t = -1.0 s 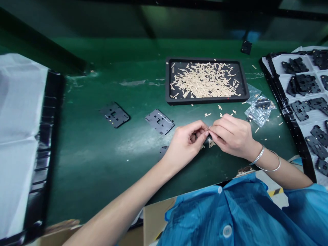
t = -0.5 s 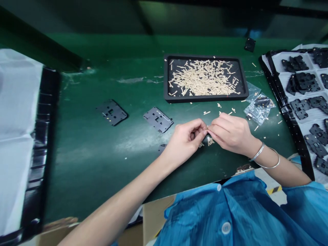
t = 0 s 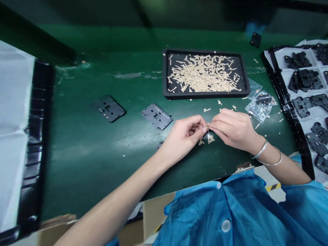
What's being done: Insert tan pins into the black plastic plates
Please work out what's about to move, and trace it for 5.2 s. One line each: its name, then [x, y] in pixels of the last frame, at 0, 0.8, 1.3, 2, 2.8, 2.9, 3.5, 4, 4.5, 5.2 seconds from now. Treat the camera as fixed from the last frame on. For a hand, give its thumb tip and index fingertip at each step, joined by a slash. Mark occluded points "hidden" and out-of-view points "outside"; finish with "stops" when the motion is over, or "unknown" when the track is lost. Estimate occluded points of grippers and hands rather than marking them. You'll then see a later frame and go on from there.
small black part with tan backing: [208, 127] [209, 124] [208, 122] [210, 122] [207, 120] [207, 120] [207, 121] [211, 124] [207, 123] [212, 128]
left hand: [210, 128]/[205, 134] [210, 125]/[206, 129] [208, 125]/[208, 129] [209, 126]/[209, 129] [209, 122]/[209, 123] [209, 122]/[210, 124] [207, 125]/[209, 129] [212, 127]/[209, 131] [209, 123]/[202, 131] [214, 134]/[204, 128]
right hand: [212, 125]/[213, 129] [211, 125]/[212, 131] [211, 122]/[209, 125] [213, 120]/[212, 127] [210, 119]/[211, 123] [210, 120]/[211, 123] [209, 122]/[211, 127] [230, 101]/[225, 105] [214, 124]/[213, 125] [209, 129]/[214, 129]

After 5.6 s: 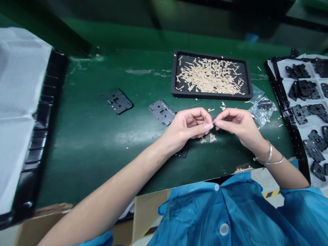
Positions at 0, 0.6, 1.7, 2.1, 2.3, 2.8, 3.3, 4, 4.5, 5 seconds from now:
black plastic plate: [162, 112] [162, 112] [203, 106] [210, 122] [209, 122] [208, 124] [200, 116] stops
small black part with tan backing: [214, 125] [216, 126] [216, 132] [221, 120] [221, 117] [220, 119] [213, 126] stops
left hand: [220, 127]/[210, 127] [221, 129]/[211, 127] [206, 110]/[191, 98] [220, 122]/[212, 120] [218, 120]/[207, 119] [216, 122]/[203, 121] [208, 112]/[194, 114] [209, 114]/[195, 113] [212, 114]/[195, 112] [212, 113]/[194, 113]
right hand: [213, 125]/[215, 124] [213, 132]/[219, 128] [215, 134]/[218, 131] [220, 121]/[224, 121] [222, 117]/[225, 120] [221, 121]/[225, 124] [217, 129]/[220, 131] [215, 129]/[219, 131] [213, 129]/[218, 129] [211, 129]/[217, 129]

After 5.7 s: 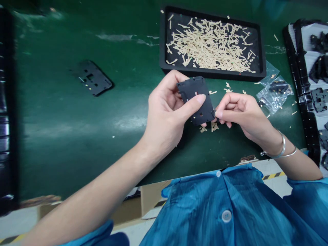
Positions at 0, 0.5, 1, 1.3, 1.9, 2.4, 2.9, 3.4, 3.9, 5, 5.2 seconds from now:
black plastic plate: [196, 100] [196, 100] [197, 99] [196, 99] [197, 99] [195, 98] [195, 97] [198, 98] [199, 99] [205, 103] [204, 103]
left hand: [214, 94]/[191, 92] [215, 95]/[191, 93] [214, 95]/[191, 93] [213, 95]/[191, 93] [210, 93]/[190, 92] [208, 94]/[189, 92] [209, 92]/[189, 92] [210, 94]/[192, 91] [210, 95]/[191, 92] [213, 101]/[195, 98] [215, 102]/[195, 98]
right hand: [213, 117]/[220, 115] [213, 116]/[220, 116] [213, 116]/[219, 116] [214, 115]/[220, 116] [211, 109]/[219, 110] [205, 113]/[216, 112] [207, 114]/[215, 110] [212, 109]/[220, 111] [211, 114]/[220, 114] [211, 128]/[219, 120] [211, 137]/[218, 120]

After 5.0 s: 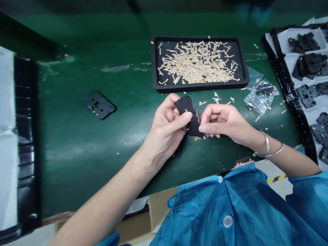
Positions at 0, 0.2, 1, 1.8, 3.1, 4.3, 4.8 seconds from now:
black plastic plate: [189, 116] [188, 117] [187, 117] [181, 113] [189, 105] hidden hidden
left hand: [195, 115]/[181, 112] [196, 115]/[182, 112] [196, 108]/[186, 111] [191, 106]/[170, 112] [193, 105]/[189, 101] [173, 94]/[172, 88] [186, 102]/[188, 101]
right hand: [194, 139]/[205, 129] [195, 146]/[204, 129] [188, 136]/[199, 125] [189, 131]/[204, 125] [206, 117]/[205, 113] [205, 113]/[203, 114] [200, 119]/[204, 121]

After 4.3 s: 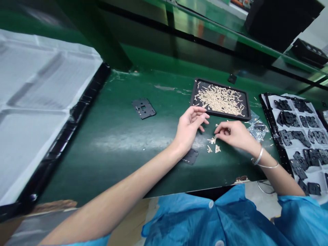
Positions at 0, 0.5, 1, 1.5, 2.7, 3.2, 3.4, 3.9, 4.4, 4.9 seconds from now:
small black part with tan backing: [213, 140] [214, 139] [220, 134] [226, 133] [224, 134] [226, 136] [224, 137] [221, 134] stops
left hand: [206, 116]/[205, 112] [213, 123]/[212, 122] [222, 134]/[218, 140] [222, 138]/[216, 142] [221, 133]/[219, 139] [224, 145]/[222, 141] [226, 140]/[222, 143] [222, 136]/[219, 139] [222, 135]/[219, 139] [218, 135]/[220, 141]
right hand: [218, 133]/[216, 133] [214, 136]/[217, 139] [219, 131]/[221, 133] [226, 126]/[228, 132] [226, 125]/[228, 131] [224, 127]/[229, 133] [221, 131]/[225, 134] [222, 133]/[220, 138] stops

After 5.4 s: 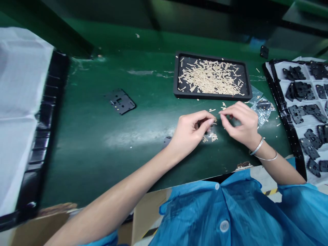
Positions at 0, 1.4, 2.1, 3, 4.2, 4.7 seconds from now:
small black part with tan backing: [215, 121] [212, 112] [213, 116] [215, 123] [217, 124] [223, 119]
left hand: [214, 120]/[215, 126] [212, 115]/[212, 123] [212, 120]/[210, 127] [218, 125]/[208, 132] [223, 123]/[210, 124] [135, 92]/[103, 90]
right hand: [224, 113]/[221, 118] [216, 116]/[212, 118] [218, 115]/[216, 118] [218, 123]/[218, 129] [216, 124]/[219, 126] [222, 115]/[225, 118]

